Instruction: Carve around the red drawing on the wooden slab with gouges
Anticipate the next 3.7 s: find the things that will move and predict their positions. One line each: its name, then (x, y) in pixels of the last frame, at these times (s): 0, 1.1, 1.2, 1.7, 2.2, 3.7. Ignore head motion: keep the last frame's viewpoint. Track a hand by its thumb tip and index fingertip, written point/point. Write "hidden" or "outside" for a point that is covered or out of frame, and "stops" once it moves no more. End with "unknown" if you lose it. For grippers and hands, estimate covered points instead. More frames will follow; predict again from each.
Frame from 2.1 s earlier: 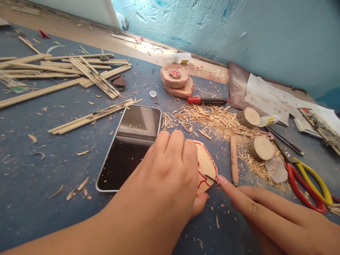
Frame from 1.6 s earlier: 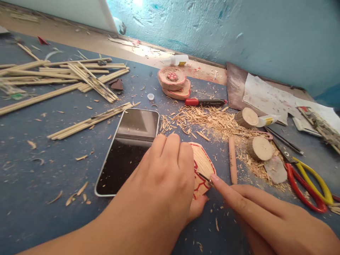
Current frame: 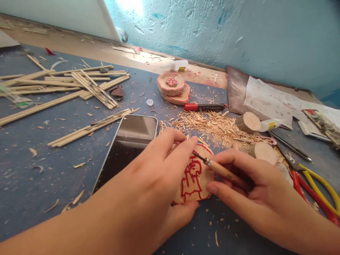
wooden slab with red drawing: (193, 172) (221, 148) (208, 152) (218, 144) (205, 164) (197, 153)
wooden-handled carving gouge: (221, 170) (253, 153) (242, 154) (259, 158) (246, 167) (224, 187)
left hand: (213, 180)/(215, 141) (190, 169)/(216, 130) (181, 156)/(200, 128) (216, 147)/(190, 124) (223, 151)/(218, 143) (220, 163)/(203, 160)
right hand: (204, 181)/(206, 181) (209, 168)/(229, 172) (218, 161)/(242, 176) (228, 152)/(227, 171) (227, 182)/(206, 176) (227, 192)/(204, 181)

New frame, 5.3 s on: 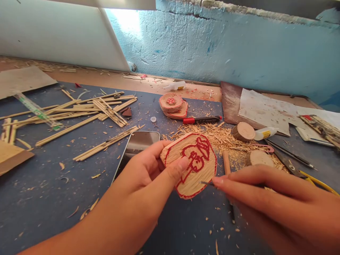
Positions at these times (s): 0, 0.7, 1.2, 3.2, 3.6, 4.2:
wooden slab with red drawing: (191, 164) (189, 184) (191, 191) (202, 191) stops
wooden-handled carving gouge: (215, 185) (216, 201) (212, 199) hidden (213, 196) (215, 196)
left hand: (208, 167)/(197, 157) (219, 197)/(195, 144) (184, 215)/(194, 163) (190, 210)/(203, 165) (200, 214)/(208, 172) (199, 215)/(204, 187)
right hand: (237, 193)/(213, 186) (233, 218)/(215, 202) (236, 202)/(201, 194) unknown

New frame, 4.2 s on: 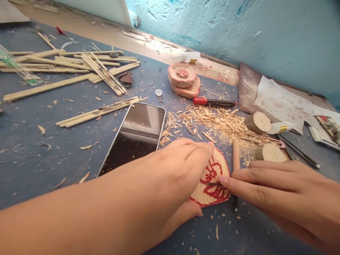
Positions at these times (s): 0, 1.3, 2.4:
wooden slab with red drawing: (210, 178) (203, 192) (193, 185)
wooden-handled carving gouge: (222, 185) (225, 199) (216, 196)
left hand: (201, 200)/(210, 174) (200, 218)/(212, 174) (167, 206)/(192, 161)
right hand: (257, 197)/(222, 181) (260, 215)/(213, 194) (249, 239)/(220, 196)

